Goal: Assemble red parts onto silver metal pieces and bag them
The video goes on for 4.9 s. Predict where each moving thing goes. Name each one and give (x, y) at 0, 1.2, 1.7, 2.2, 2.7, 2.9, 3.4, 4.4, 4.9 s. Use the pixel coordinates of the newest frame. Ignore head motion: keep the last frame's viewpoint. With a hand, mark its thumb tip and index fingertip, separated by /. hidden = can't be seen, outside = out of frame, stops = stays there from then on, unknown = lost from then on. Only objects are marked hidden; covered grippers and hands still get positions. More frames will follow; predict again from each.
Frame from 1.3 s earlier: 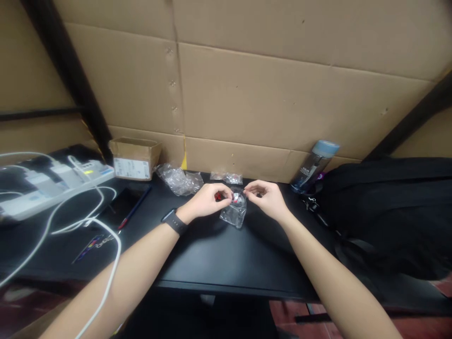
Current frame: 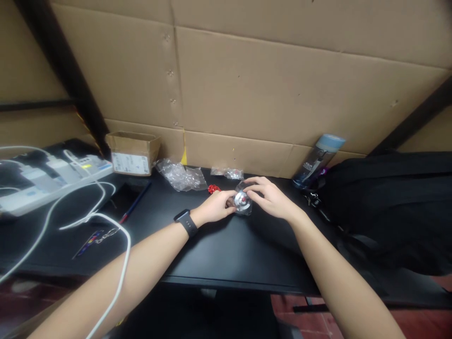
clear plastic bag with assembled parts: (242, 202) (241, 200) (241, 206) (245, 214) (247, 215) (246, 216) (239, 206) (236, 201) (236, 203)
left hand: (237, 209)/(241, 202) (241, 202)/(238, 212) (238, 225)/(246, 209) (239, 229)/(249, 210) (238, 228)/(249, 210) (238, 227)/(248, 209) (238, 221)/(250, 204) (232, 196)/(233, 193) (222, 198)/(235, 203)
right hand: (248, 192)/(242, 193) (247, 202)/(241, 201) (251, 206)/(245, 209) (255, 216)/(251, 217) (259, 217)/(252, 219) (256, 214)/(249, 216) (249, 203)/(246, 204) (245, 199)/(243, 194) (248, 202)/(242, 204)

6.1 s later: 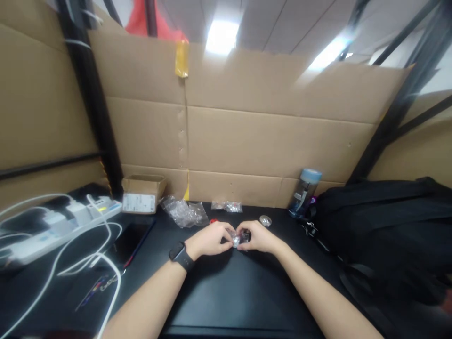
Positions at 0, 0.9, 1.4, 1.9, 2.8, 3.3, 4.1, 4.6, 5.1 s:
clear plastic bag with assembled parts: (239, 240) (235, 235) (248, 206) stops
left hand: (232, 245)/(238, 246) (206, 215)/(214, 212) (195, 210)/(201, 206) (205, 220)/(212, 216) (216, 231)/(223, 227) stops
right hand: (239, 250)/(237, 237) (241, 244)/(236, 235) (251, 213)/(249, 207) (252, 207)/(250, 203) (265, 225)/(261, 216) (266, 225)/(261, 215) (266, 224)/(263, 213) stops

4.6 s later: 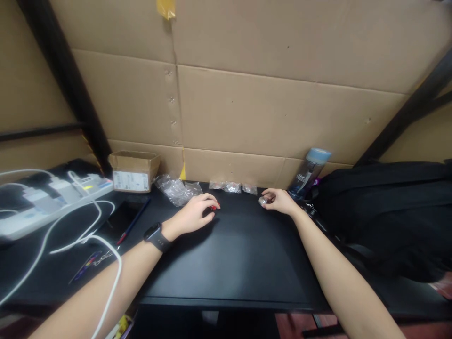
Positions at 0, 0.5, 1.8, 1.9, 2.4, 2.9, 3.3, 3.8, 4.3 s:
round silver metal piece: (264, 201) (263, 199) (241, 211) (241, 210) (241, 210) (238, 209) (236, 211) (233, 211) (231, 212)
small red part: hidden hidden hidden hidden hidden (211, 198) (215, 203) (225, 209) (226, 214)
left hand: (213, 213)/(220, 210) (213, 213)/(221, 210) (218, 209)/(221, 206) (219, 209)/(221, 207) (219, 209)/(219, 210) (215, 200)/(220, 191) (219, 203)/(223, 203) (226, 214)/(225, 210) (228, 217)/(230, 213)
right hand: (264, 206)/(262, 196) (264, 202)/(263, 196) (240, 220)/(235, 207) (241, 220)/(236, 207) (240, 221)/(236, 205) (241, 221)/(235, 204) (238, 222)/(234, 204) (234, 224)/(230, 204) (232, 225)/(229, 205)

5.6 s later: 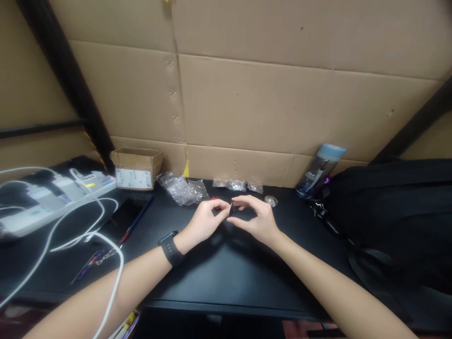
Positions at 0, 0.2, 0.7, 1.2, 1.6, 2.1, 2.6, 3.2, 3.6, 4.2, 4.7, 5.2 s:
round silver metal piece: (232, 208) (232, 206) (232, 204) (233, 208) (230, 207) (231, 213) (244, 211) stops
round silver metal piece: (270, 201) (270, 201) (270, 201) (270, 201) hidden hidden hidden (271, 200) (271, 200) (270, 195) (244, 201) (235, 209)
small red part: (228, 209) (228, 208) (225, 206) (226, 209) (234, 207) (237, 211) (246, 207) (245, 207) (245, 207) (245, 207) hidden hidden
small red part: hidden hidden hidden hidden hidden hidden hidden hidden hidden (219, 198) (230, 205) (232, 209)
left hand: (230, 209)/(232, 211) (229, 208)/(229, 212) (232, 207)/(231, 195) (235, 219)/(235, 200) (234, 218)/(233, 200) (234, 222)/(237, 209) (227, 226)/(232, 223) (213, 208)/(214, 207) (216, 206)/(214, 207) (216, 203)/(217, 203) (229, 209)/(232, 203) (232, 214)/(234, 210)
right hand: (229, 221)/(233, 201) (231, 215)/(236, 197) (231, 218)/(234, 198) (238, 211)/(235, 209) (243, 208)/(241, 210) (246, 211)/(245, 212) (251, 206)/(250, 204) (271, 207)/(267, 197) (270, 205)/(267, 196) (268, 198)/(267, 189) (247, 208)/(243, 192) (239, 220)/(235, 200)

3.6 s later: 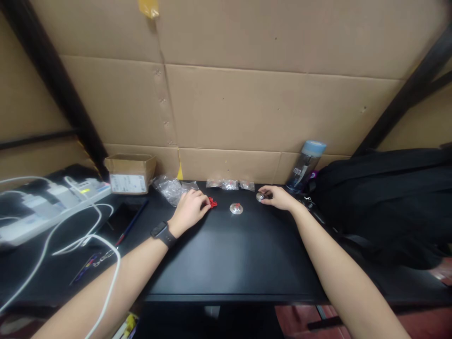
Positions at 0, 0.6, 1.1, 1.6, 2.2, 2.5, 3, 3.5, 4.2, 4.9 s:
round silver metal piece: (262, 197) (260, 192) (231, 198) (224, 205) (223, 205) stops
small red part: hidden (211, 198) (221, 203) (222, 206) (222, 210) (222, 209) (221, 207) (221, 205) (220, 207) (218, 207)
left hand: (210, 205)/(208, 207) (209, 202)/(210, 202) (220, 206)/(223, 201) (222, 211)/(225, 207) (221, 211)/(224, 208) (219, 209)/(222, 207) (220, 209)/(221, 208) (220, 207)/(223, 206) (219, 208)/(221, 208) (223, 209)/(223, 210)
right hand: (262, 202)/(258, 193) (259, 195)/(258, 187) (236, 205)/(233, 189) (229, 215)/(225, 197) (227, 217)/(224, 198) (225, 221)/(223, 199) (221, 222)/(222, 199) (221, 216)/(224, 197) (221, 216)/(222, 198) (221, 219)/(220, 198)

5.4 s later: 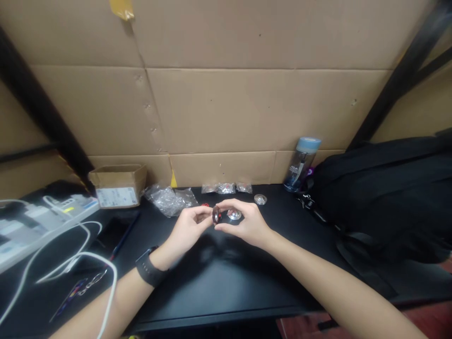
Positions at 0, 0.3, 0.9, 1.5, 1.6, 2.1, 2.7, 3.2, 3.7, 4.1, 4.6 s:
round silver metal piece: (216, 216) (216, 213) (218, 209) (221, 212) (221, 212) (216, 209) (218, 211) (246, 203) (244, 208) (244, 211) (243, 212)
small red part: (214, 216) (213, 214) (216, 213) (215, 218) (215, 219) (222, 209) (223, 209) (250, 199) (246, 205) stops
left hand: (220, 219)/(220, 216) (216, 211)/(219, 218) (219, 218)/(217, 215) (223, 225)/(220, 216) (223, 225)/(220, 213) (220, 221)/(217, 201) (221, 221)/(220, 203) (192, 202)/(196, 197) (188, 209)/(188, 200) (187, 208)/(190, 200) (195, 204)/(199, 200)
right hand: (216, 229)/(216, 207) (218, 226)/(220, 213) (224, 215)/(221, 214) (225, 215)/(225, 216) (226, 215)/(225, 216) (229, 212)/(228, 213) (227, 209)/(226, 209) (251, 199)/(251, 201) (248, 206)/(248, 207) stops

